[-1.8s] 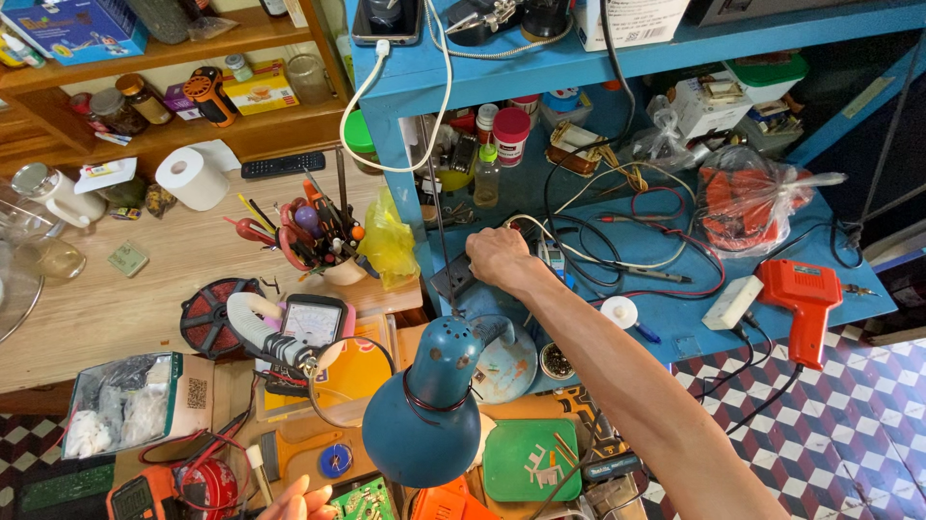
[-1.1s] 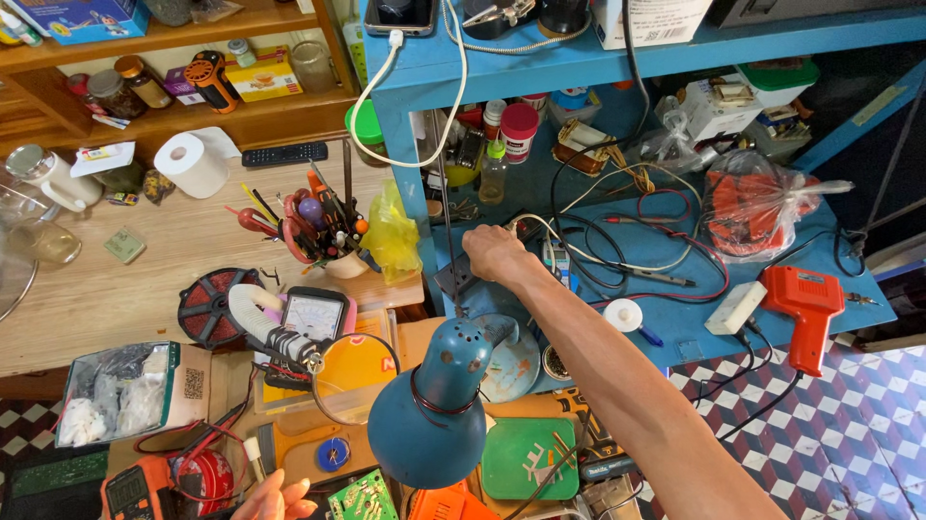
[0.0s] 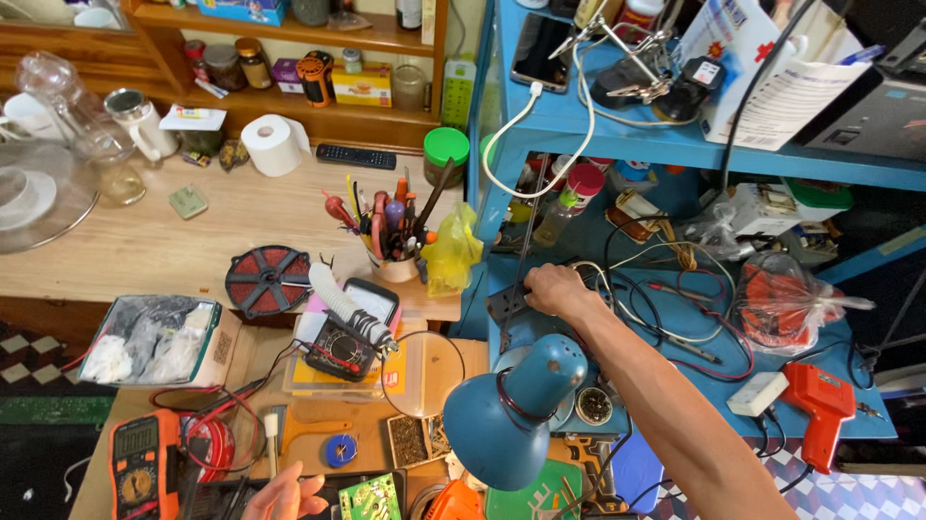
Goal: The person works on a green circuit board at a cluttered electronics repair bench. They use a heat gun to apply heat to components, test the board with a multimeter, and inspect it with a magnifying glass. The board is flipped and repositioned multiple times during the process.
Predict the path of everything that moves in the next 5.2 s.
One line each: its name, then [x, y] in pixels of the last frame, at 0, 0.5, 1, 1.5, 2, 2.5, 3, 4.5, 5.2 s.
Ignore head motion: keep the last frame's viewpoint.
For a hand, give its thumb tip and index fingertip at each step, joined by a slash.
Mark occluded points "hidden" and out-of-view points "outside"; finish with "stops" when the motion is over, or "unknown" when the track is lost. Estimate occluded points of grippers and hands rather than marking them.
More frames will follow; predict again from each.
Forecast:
green circuit board with yellow component side: [369, 500] [369, 500] [369, 500] [369, 500] [369, 500] [369, 500] [369, 500] outside outside
white power plug with black cord: hidden hidden hidden hidden [536, 288] [724, 316] hidden hidden hidden
left hand: [294, 477]/[302, 458] [311, 492]/[317, 473] [428, 392]/[434, 376] [488, 323]/[506, 307] [493, 331]/[513, 306] [501, 311]/[518, 297] outside outside outside
right hand: [532, 298]/[532, 288] [525, 301]/[527, 290] [531, 298]/[531, 288] [536, 301]/[537, 293] [538, 295]/[536, 287] [724, 328]/[730, 309] outside outside outside

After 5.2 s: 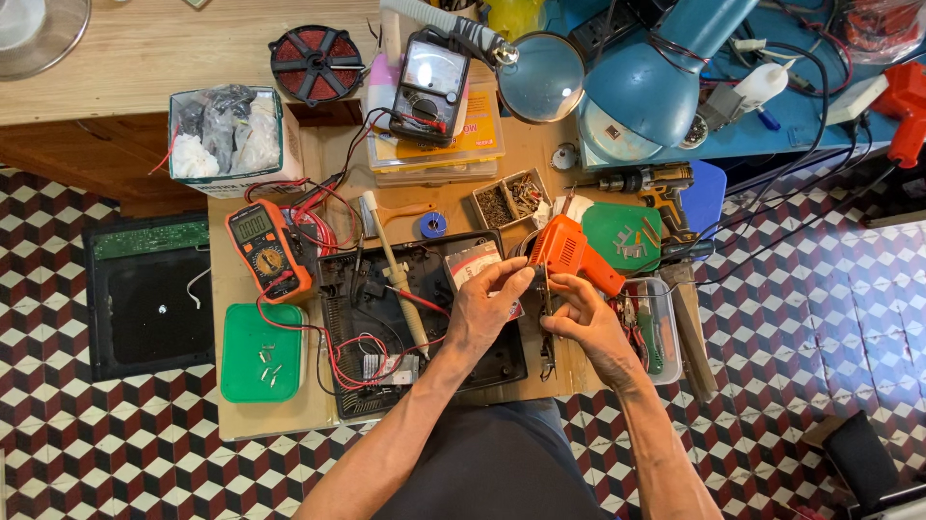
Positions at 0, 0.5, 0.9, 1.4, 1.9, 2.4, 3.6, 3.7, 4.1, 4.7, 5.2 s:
green circuit board with yellow component side: [547, 306] [548, 313] [545, 309] [536, 305] [514, 304] [481, 304] [508, 302] [506, 303] [504, 309] [497, 312] [494, 311]
left hand: [526, 275]/[527, 264] [527, 274]/[529, 270] [520, 271]/[522, 269] [511, 274]/[511, 265] [475, 272]/[481, 268] [448, 275]/[457, 279] [468, 288]/[479, 292] [470, 289]/[479, 295] [465, 298]/[476, 300] [364, 374]/[362, 370] [409, 307]/[405, 320]
right hand: [543, 324]/[553, 278] [546, 323]/[549, 284] [540, 319]/[543, 285] [532, 316]/[538, 285] [496, 316]/[520, 279] [459, 321]/[491, 267] [485, 318]/[519, 266] [483, 321]/[516, 267] [476, 329]/[510, 269] [469, 325]/[501, 272] [467, 320]/[500, 273]

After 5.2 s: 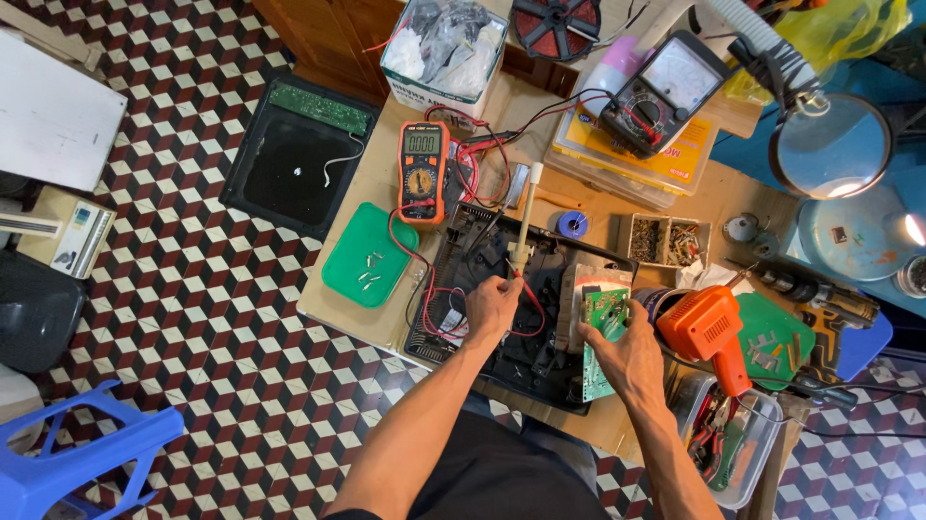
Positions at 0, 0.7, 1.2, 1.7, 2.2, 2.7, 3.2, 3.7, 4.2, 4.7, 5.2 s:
green circuit board with yellow component side: [603, 332] [599, 311] [611, 326] [611, 326] [604, 329] [600, 333] [698, 362] [741, 362] [743, 359] [727, 351] [721, 349]
red multimeter probe: [528, 292] [550, 314] [594, 336] hidden hidden hidden [784, 405] [882, 403] [877, 383] [852, 358] [852, 353]
black multimeter probe: [483, 235] [483, 235] [498, 221] [518, 247] [543, 315] [556, 312] [641, 318] [706, 321] [678, 306] [665, 300] [653, 299]
left hand: [521, 281]/[509, 290] [549, 304]/[529, 304] [506, 220]/[491, 210] [524, 260]/[523, 240] [554, 288]/[568, 310] [586, 317]/[580, 322] [681, 333]/[673, 331] [746, 329]/[734, 333] [725, 319]/[714, 319] [713, 314]/[700, 316] [698, 311]/[690, 319]
right hand: [580, 328]/[633, 302] [571, 331]/[601, 297] [596, 349]/[587, 331] [617, 351]/[609, 334] [625, 308]/[620, 295] [623, 313]/[621, 300] [746, 391]/[764, 363] [837, 400]/[869, 374] [794, 341]/[809, 331] [775, 320]/[777, 319] [772, 316]/[775, 318]

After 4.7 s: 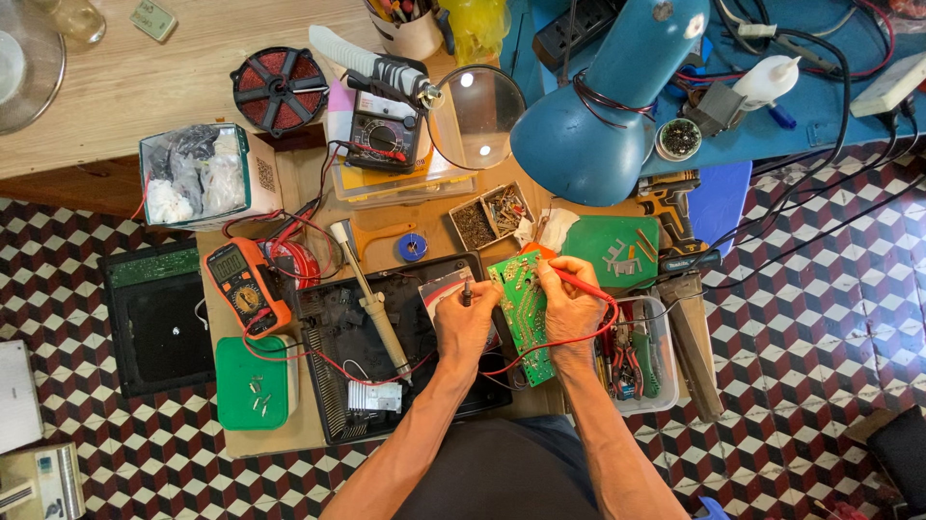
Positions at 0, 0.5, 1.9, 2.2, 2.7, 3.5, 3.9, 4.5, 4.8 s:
green circuit board with yellow component side: [525, 313] [523, 313] [531, 311] [540, 310] [556, 307] [533, 314] [528, 320] stops
red multimeter probe: [579, 283] [574, 282] [591, 286] [609, 283] [624, 295] [608, 293] [605, 296] stops
black multimeter probe: [467, 293] [463, 294] [473, 299] [488, 297] [485, 295] [468, 295] [464, 296] stops
left hand: [498, 289]/[498, 292] [493, 289]/[496, 296] [503, 291]/[506, 293] [520, 291]/[524, 283] [512, 280]/[527, 281] [503, 286]/[502, 276] [497, 286]/[496, 273] [490, 286]/[489, 276] [487, 288]/[485, 280]
right hand: [544, 265]/[550, 261] [539, 264]/[546, 262] [547, 267]/[550, 259] [569, 265]/[566, 260] [595, 270]/[589, 265] [576, 275]/[571, 268] [571, 277]/[567, 271] [569, 277]/[564, 272] [563, 278]/[559, 272]

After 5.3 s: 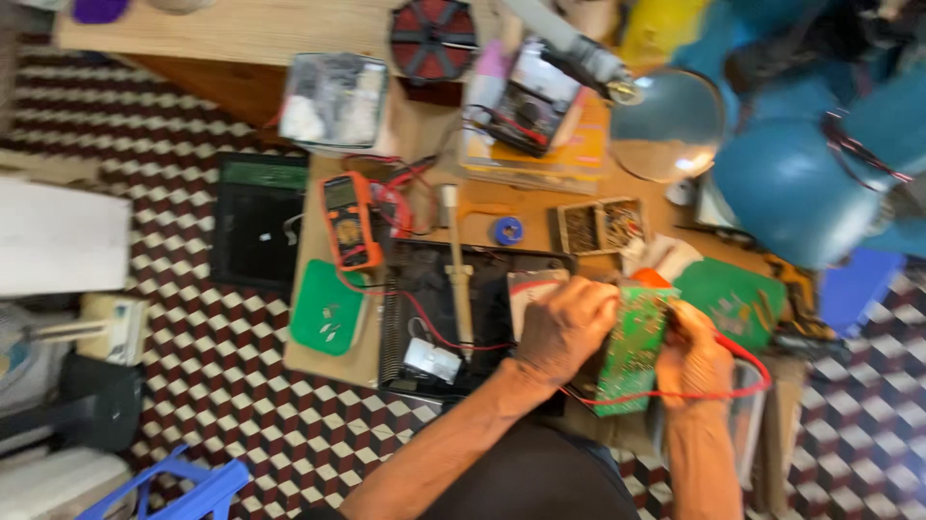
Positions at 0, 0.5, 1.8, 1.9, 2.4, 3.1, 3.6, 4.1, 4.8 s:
green circuit board with yellow component side: [634, 347] [616, 346] [590, 351] [588, 348] [588, 353] [587, 356] stops
red multimeter probe: [725, 344] [706, 326] [693, 327] [691, 325] [696, 329] [696, 332] [697, 333] [690, 340] [691, 367]
left hand: [609, 301]/[610, 295] [583, 304]/[582, 300] [545, 310]/[546, 305] [544, 308]/[545, 305] [541, 313]/[541, 311] [539, 316]/[540, 313] [539, 317]/[541, 313] [534, 322]/[534, 316] [552, 343]/[553, 333]
right hand: [684, 309]/[682, 300] [674, 301]/[664, 292] [651, 296]/[650, 286] [652, 296]/[649, 286] [655, 298]/[656, 286] [653, 300]/[654, 290] [656, 302]/[658, 293] [649, 307]/[650, 296] [646, 327]/[645, 316]

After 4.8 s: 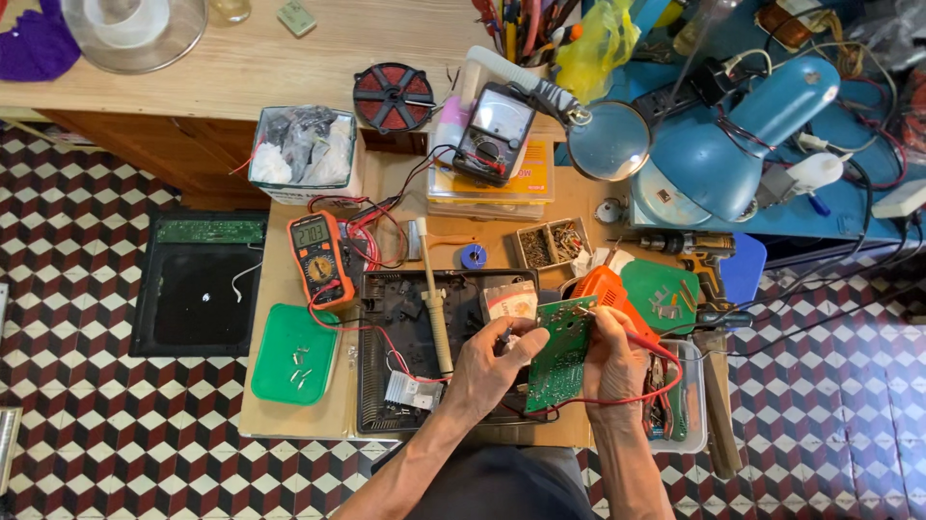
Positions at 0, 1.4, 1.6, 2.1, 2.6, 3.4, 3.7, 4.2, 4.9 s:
green circuit board with yellow component side: [560, 352] [600, 255] [603, 245] [590, 245] [587, 248] [586, 255] [589, 259] [594, 284] [575, 294]
black multimeter probe: [505, 344] [560, 287] [551, 284] [583, 267] [580, 275] [576, 287] [560, 303] [564, 327] [560, 339]
left hand: [535, 335]/[532, 331] [573, 288]/[574, 266] [570, 282]/[573, 252] [593, 278]/[594, 256] [589, 285]/[595, 264] [584, 295]/[586, 278] [579, 311]/[580, 291] [579, 330]/[584, 307] [577, 341]/[577, 321]
right hand: [601, 316]/[598, 309] [579, 275]/[619, 237] [585, 277]/[625, 242] [574, 292]/[613, 252] [573, 296]/[611, 257] [572, 305]/[607, 264] [577, 317]/[612, 273] [598, 335]/[630, 283] [632, 358]/[669, 331]

